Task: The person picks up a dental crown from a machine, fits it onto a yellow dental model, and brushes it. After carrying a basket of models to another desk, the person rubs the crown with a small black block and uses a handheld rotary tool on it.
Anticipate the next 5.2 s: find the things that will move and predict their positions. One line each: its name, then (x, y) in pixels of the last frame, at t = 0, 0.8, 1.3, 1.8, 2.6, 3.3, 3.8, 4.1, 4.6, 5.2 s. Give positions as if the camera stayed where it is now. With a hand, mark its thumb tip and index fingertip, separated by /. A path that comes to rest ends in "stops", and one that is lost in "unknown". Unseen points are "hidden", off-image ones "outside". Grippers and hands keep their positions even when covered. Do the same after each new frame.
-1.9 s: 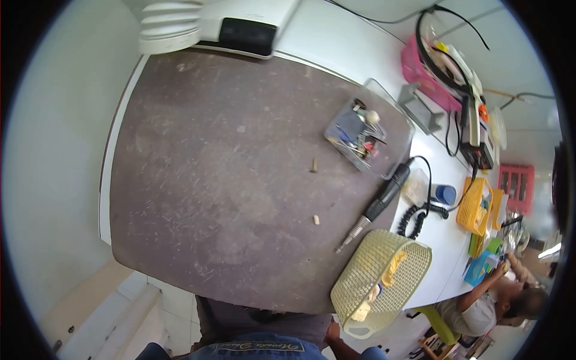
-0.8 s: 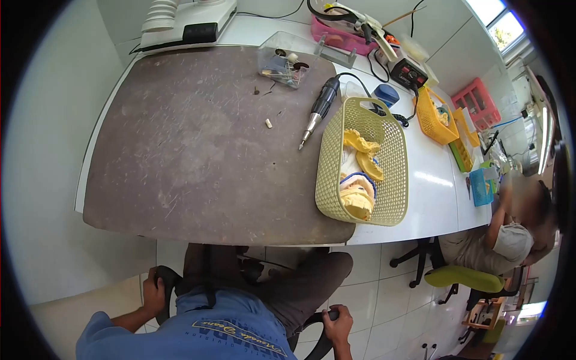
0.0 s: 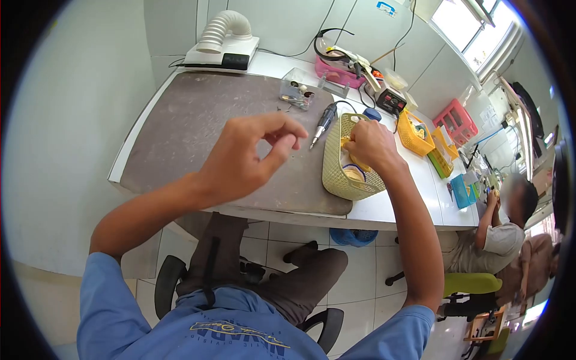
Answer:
yellow dental model: (347, 142) (315, 114) (248, 117) (245, 120) (242, 117) (238, 115) (243, 118) stops
pale green plastic basket: (351, 162) (351, 162) (351, 162) (351, 162) (351, 162) (351, 162) (351, 162) (351, 162) (364, 152) (395, 158)
left hand: (289, 142)/(300, 137) (318, 92)/(333, 104) (246, 117)/(254, 98) (237, 131)/(249, 101) (240, 128)/(256, 100) (241, 127)/(253, 93) (235, 130)/(244, 115) (240, 125)/(243, 115) stops
right hand: (350, 146)/(356, 144) (355, 102)/(359, 101) (341, 162)/(347, 161) (358, 128)/(362, 129) (250, 124)/(251, 116) (251, 123)/(253, 116) (297, 96)/(302, 88) (330, 136)/(350, 129) (365, 174)/(375, 179) (401, 165)/(413, 171)

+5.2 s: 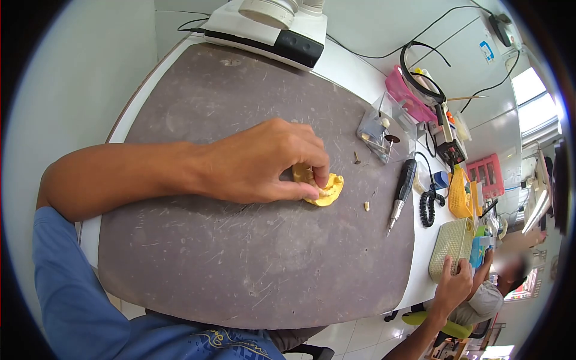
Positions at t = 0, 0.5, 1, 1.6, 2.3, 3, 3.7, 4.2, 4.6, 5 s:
yellow dental model: (323, 189) (324, 185) (325, 176) (321, 202) (317, 204) stops
small black block: hidden hidden hidden (361, 207) (342, 207) (339, 206) stops
left hand: (309, 202)/(316, 184) (310, 204)/(334, 179) (316, 196)/(336, 174) (306, 214)/(319, 199) (309, 211)/(313, 203) stops
right hand: (453, 257)/(459, 264) (398, 136)/(403, 125) (384, 133)/(387, 118) (373, 205)/(372, 198) (351, 215)/(351, 202) (347, 213)/(348, 199) (345, 204)/(345, 186) (337, 215)/(337, 197) (338, 217)/(339, 203) (340, 218)/(340, 204)

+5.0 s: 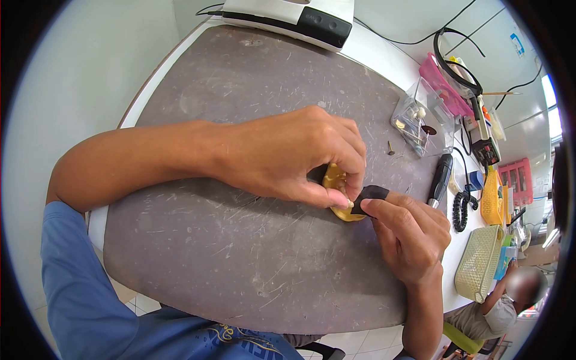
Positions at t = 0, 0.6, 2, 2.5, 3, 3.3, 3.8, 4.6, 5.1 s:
left hand: (337, 204)/(340, 196) (334, 205)/(340, 195) (339, 210)/(344, 199) (336, 210)/(347, 197) (331, 212)/(340, 200) (333, 216)/(341, 201) (331, 213)/(336, 201) (326, 229)/(371, 173) (327, 236)/(360, 187)
right hand: (368, 216)/(370, 200) (371, 214)/(373, 201) (369, 213)/(371, 200) (369, 214)/(373, 198) (371, 214)/(371, 198) (371, 215)/(370, 203) (358, 219)/(374, 190) stops

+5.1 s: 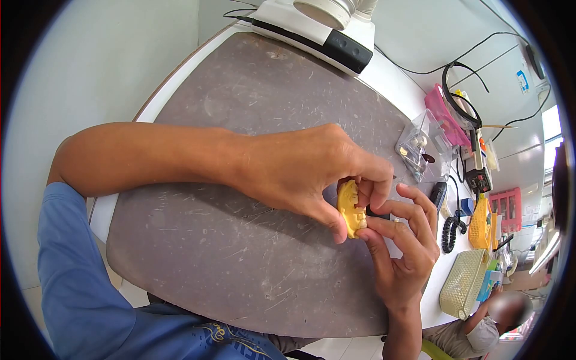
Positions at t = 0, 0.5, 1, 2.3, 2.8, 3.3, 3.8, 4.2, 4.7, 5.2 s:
small black block: (376, 212) (376, 212) (376, 212) (372, 208) (372, 207) (369, 207) (367, 205) (363, 208) (365, 207) (365, 202)
left hand: (337, 247)/(370, 206) (341, 244)/(360, 206) (328, 228)/(352, 203) (345, 221)/(348, 211) (341, 221)/(348, 210) stops
right hand: (359, 233)/(365, 221) (360, 231)/(369, 222) (413, 214)/(407, 212) (358, 230)/(370, 212) (353, 233)/(369, 214) (350, 231)/(369, 213) (351, 231)/(369, 215) (347, 233)/(369, 218) (355, 230)/(376, 217) (373, 214)/(379, 217)

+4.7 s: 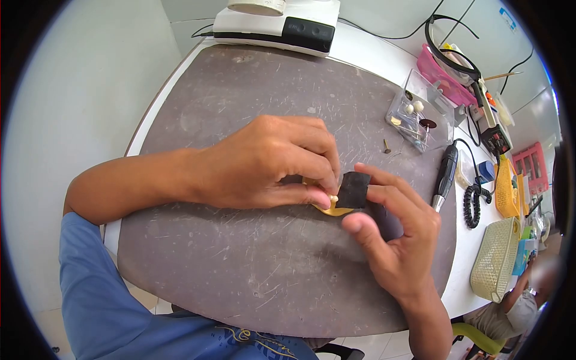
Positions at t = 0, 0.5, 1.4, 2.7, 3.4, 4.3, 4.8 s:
yellow dental model: (331, 205) (330, 201) (325, 188) stops
small black block: (353, 190) (353, 185) (348, 177) stops
handheld rotary tool: (445, 177) (445, 177) (443, 185) outside outside outside (356, 359)
small dental crown: (334, 199) (334, 200) (342, 199) (356, 297) stops
left hand: (319, 210)/(329, 195) (318, 210)/(328, 195) (333, 201)/(352, 197) (346, 307)/(363, 298) stops
right hand: (337, 217)/(362, 199) (356, 196)/(365, 198) (425, 197)/(445, 225) (340, 333)/(375, 330) (335, 337)/(365, 328) (329, 328)/(363, 327) (332, 324)/(365, 325)

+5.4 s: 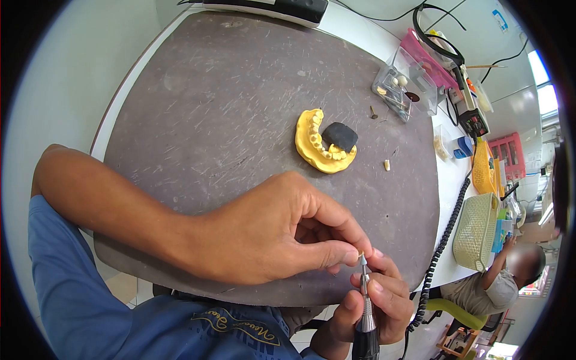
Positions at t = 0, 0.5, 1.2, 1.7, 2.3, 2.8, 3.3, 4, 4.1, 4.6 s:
yellow dental model: (320, 147) (320, 147) (320, 147) (320, 147) (320, 147) (320, 147) (320, 147) (324, 155) (325, 144) (329, 138)
handheld rotary tool: (366, 324) (367, 321) (368, 317) (370, 318) (447, 210) (420, 163) (427, 140) stops
small dental crown: (361, 255) (361, 253) (361, 253) (360, 252) (348, 186) (334, 130) (337, 136) (340, 144) (341, 145) (344, 135)
left hand: (353, 264)/(367, 256) (351, 263)/(368, 255) (350, 261)/(368, 252) (351, 260)/(367, 251) (357, 136)/(360, 121) (326, 142)/(338, 127) (317, 175)/(326, 157) (306, 173)/(329, 148) (311, 170)/(334, 141) (318, 162)/(342, 132)
right hand: (337, 289)/(371, 286) (337, 288)/(371, 284) (338, 287)/(372, 282) (341, 285)/(374, 279) (420, 225)/(421, 217) (408, 199)/(430, 182) (424, 178)/(441, 161) (329, 184)/(340, 145) (333, 178)/(345, 142) (337, 168)/(350, 134)

